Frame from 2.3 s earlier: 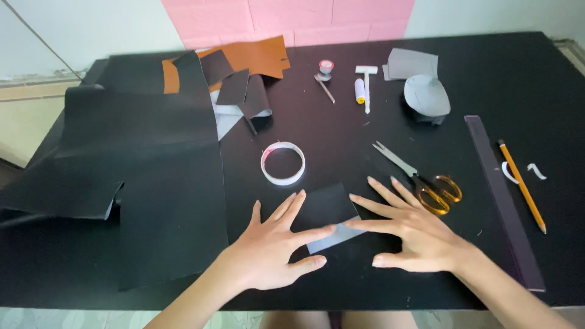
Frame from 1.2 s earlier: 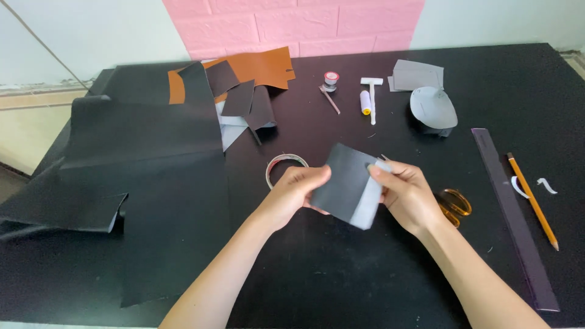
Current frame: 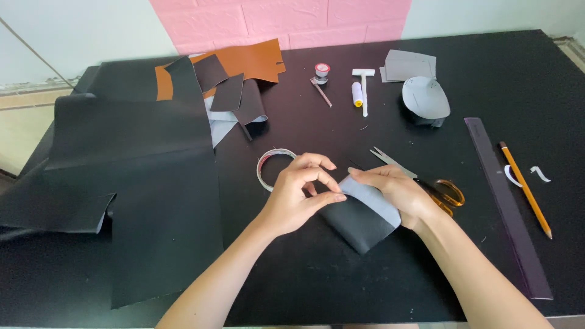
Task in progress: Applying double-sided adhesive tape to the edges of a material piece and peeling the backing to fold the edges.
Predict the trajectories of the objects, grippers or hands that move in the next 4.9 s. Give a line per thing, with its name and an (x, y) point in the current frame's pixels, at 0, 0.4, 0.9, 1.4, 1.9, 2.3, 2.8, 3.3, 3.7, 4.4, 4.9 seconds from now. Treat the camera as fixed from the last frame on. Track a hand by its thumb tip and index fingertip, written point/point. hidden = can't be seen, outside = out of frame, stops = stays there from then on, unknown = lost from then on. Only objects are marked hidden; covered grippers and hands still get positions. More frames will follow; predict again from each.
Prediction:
folded black leather piece with grey strip: (360, 214) (367, 207) (355, 211) (347, 210) (345, 205) (343, 205) (344, 207) (345, 192) (345, 190) (342, 186) (346, 184)
left hand: (342, 197)/(339, 191) (345, 207)/(341, 208) (342, 191)/(349, 162) (331, 181)/(338, 152) (329, 176)/(330, 149) (331, 177)/(330, 153) (333, 176)/(333, 158) (331, 167)/(327, 154) (327, 164)/(326, 159) (339, 174)/(334, 170) (324, 158)/(332, 169)
right hand: (347, 166)/(349, 190) (353, 166)/(349, 185) (348, 169)/(339, 185) (343, 168)/(331, 187) (347, 162)/(333, 182) (342, 161)/(327, 179) (332, 181)/(327, 179) (341, 170)/(337, 165) (341, 169)/(338, 160) (344, 166)/(342, 159) (351, 163)/(348, 158)

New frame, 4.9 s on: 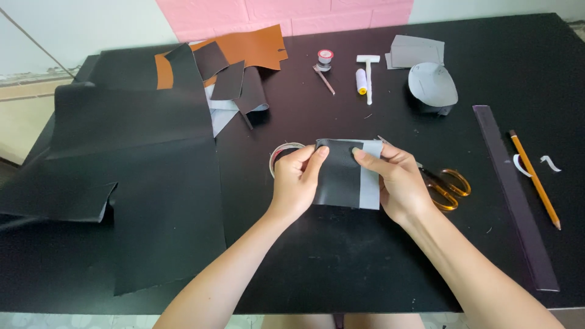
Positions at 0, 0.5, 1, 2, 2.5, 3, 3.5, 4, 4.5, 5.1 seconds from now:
folded black leather piece with grey strip: (347, 174) (339, 174) (332, 179) (350, 164) (340, 191) (340, 191) (340, 191) (340, 191) (347, 186) (354, 184)
left hand: (324, 147)/(333, 159) (318, 149)/(321, 161) (310, 142)/(316, 153) (295, 128)/(326, 146) (324, 162)/(320, 149) (334, 197)/(332, 170) (334, 202)/(321, 173) (334, 198)/(319, 170) (333, 190)/(326, 179) (346, 204)/(340, 186)
right hand: (353, 152)/(349, 147) (349, 156)/(347, 154) (344, 160)/(336, 157) (371, 140)/(364, 143) (381, 141)/(370, 130) (342, 191)/(336, 165) (334, 196)/(350, 158) (335, 229)/(353, 153) (388, 149)/(386, 136) (371, 173)/(367, 171)

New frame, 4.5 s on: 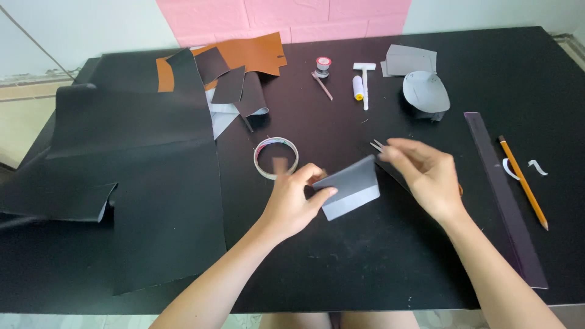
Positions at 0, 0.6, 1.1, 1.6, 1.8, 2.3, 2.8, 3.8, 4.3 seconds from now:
folded black leather piece with grey strip: (347, 187) (354, 185) (352, 197) (349, 194) (345, 215) (333, 175) (340, 204) (349, 191) (333, 190)
left hand: (333, 192)/(327, 181) (347, 205)/(341, 188) (332, 182)/(338, 192) (342, 185)/(339, 185) (343, 197)/(342, 194) (315, 166)/(320, 159) (330, 174)/(334, 169) (328, 180)/(331, 173) (331, 174)/(333, 176)
right hand: (387, 152)/(385, 140) (370, 175)/(366, 173) (368, 177)/(358, 177) (366, 178)/(362, 172) (361, 191)/(358, 190) (364, 180)/(360, 190) (366, 175)/(355, 181) (370, 167)/(364, 164) (393, 157)/(375, 158)

